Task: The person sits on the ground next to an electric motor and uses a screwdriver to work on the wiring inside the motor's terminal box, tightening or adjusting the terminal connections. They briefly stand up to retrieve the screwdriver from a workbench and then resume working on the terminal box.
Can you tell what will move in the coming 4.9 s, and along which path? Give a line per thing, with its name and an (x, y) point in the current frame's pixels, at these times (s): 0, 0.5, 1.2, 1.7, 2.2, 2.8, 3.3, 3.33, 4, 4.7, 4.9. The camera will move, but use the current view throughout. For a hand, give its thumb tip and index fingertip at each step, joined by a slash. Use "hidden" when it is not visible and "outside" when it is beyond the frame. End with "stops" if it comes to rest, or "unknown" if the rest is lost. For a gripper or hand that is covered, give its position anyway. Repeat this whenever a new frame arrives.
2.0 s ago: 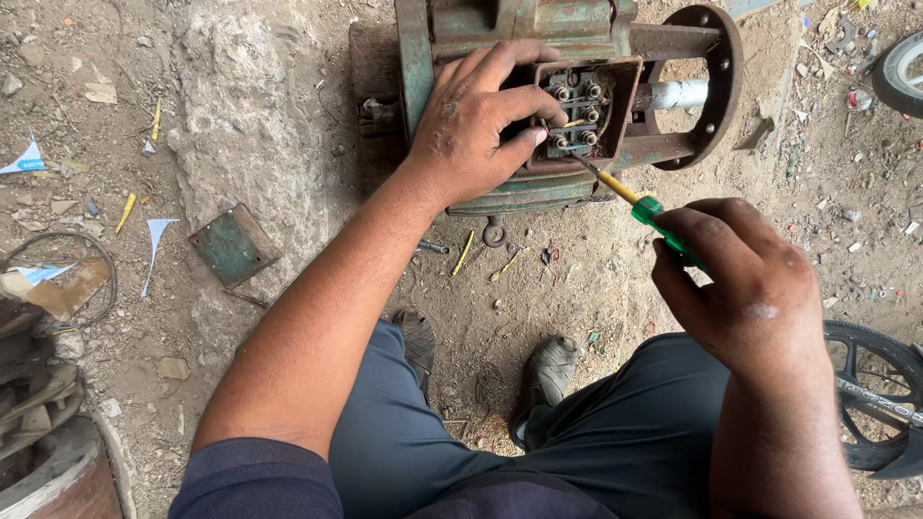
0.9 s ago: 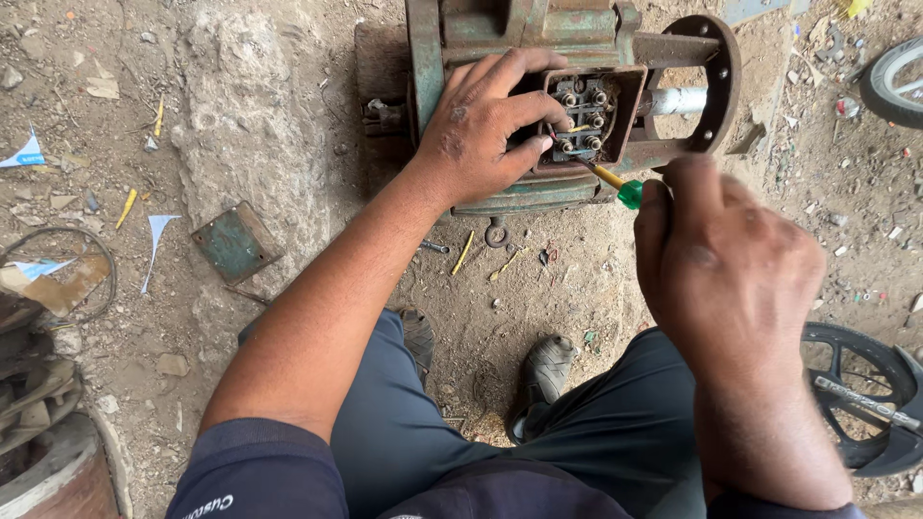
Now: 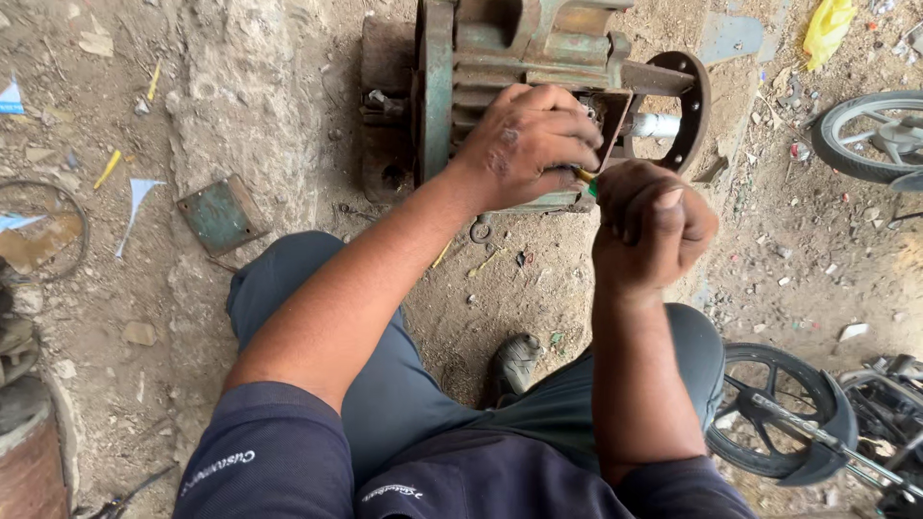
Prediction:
green-handled screwdriver: (593, 186) (603, 185) (612, 179) (597, 178) (599, 191) (599, 186) (603, 194) (609, 187) (608, 196) (608, 189) (608, 188)
left hand: (581, 187)/(589, 162) (569, 160)/(600, 139) (574, 167)/(608, 144) (594, 193)/(620, 165) (591, 194)/(622, 171) (594, 189)/(610, 155) (600, 191)/(621, 167) (601, 193)/(618, 166) (614, 197)/(613, 160) (609, 202)/(628, 177) (612, 196)/(613, 167)
right hand: (676, 199)/(634, 233) (673, 199)/(642, 222) (621, 169)/(664, 184) (611, 218)/(616, 186) (613, 212)/(604, 196) (612, 200)/(640, 188) (632, 229)/(634, 191) (618, 230)/(645, 181) (596, 220)/(643, 180) (627, 218)/(623, 195) (618, 218)/(642, 182)

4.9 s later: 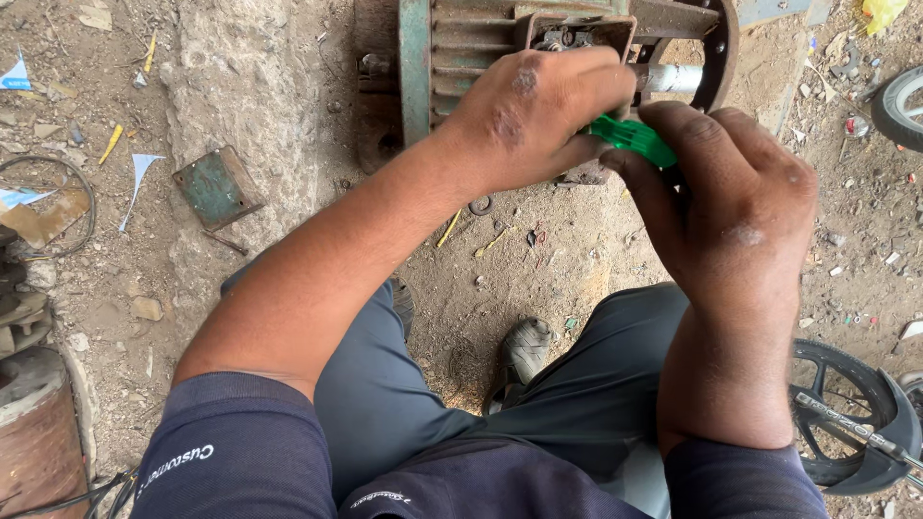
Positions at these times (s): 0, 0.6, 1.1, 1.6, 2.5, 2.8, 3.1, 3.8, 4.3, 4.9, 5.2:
green-handled screwdriver: (609, 130) (613, 127) (600, 130) (598, 133) (612, 131) (613, 126) (615, 124) (608, 118) (651, 110) (725, 139) (744, 153)
left hand: (618, 144)/(617, 108) (620, 141)/(617, 96) (620, 148)/(613, 99) (600, 142)/(636, 96) (617, 141)/(636, 92) (616, 142)/(629, 103) (611, 147)/(637, 104) (592, 152)/(606, 89) (542, 117)/(556, 123) (542, 123)/(525, 119) (543, 124)/(529, 119)
right hand: (618, 161)/(646, 115) (619, 126)/(652, 113) (624, 150)/(634, 120) (604, 159)/(626, 116) (616, 165)/(655, 111) (630, 152)/(643, 107) (634, 155)/(617, 120) (614, 139)/(638, 88) (671, 126)/(710, 79) (735, 123)/(816, 70) (749, 140)/(836, 80)

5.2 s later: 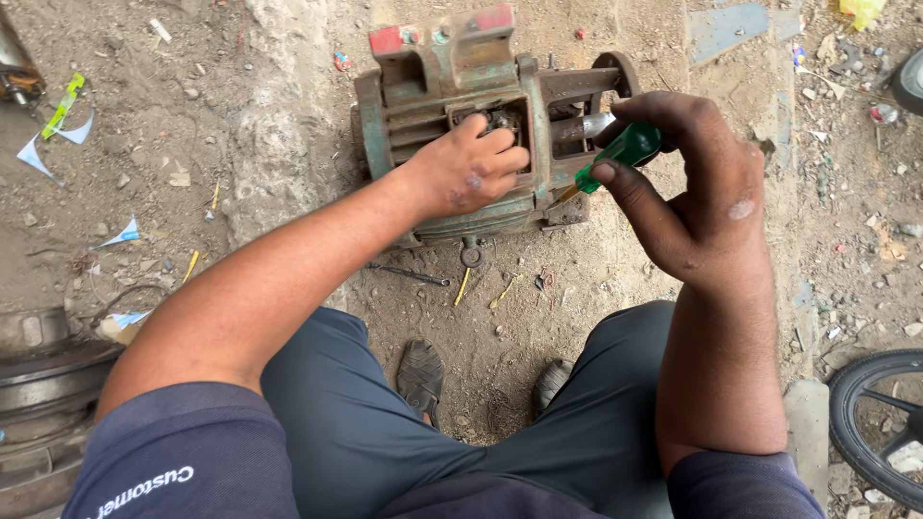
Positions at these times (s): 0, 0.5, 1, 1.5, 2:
green-handled screwdriver: (596, 173) (586, 174) (514, 219) (497, 225) (589, 132)
long rusty screw: hidden hidden (241, 301) (283, 345) (185, 280)
left hand: (498, 185)/(486, 183) (482, 172)/(481, 168) (261, 294)/(252, 288) (292, 340)/(285, 336) (216, 295)/(198, 288)
right hand: (600, 163)/(630, 110) (591, 160)/(620, 112) (528, 211)/(525, 172) (508, 214)/(503, 187) (614, 125)/(627, 89)

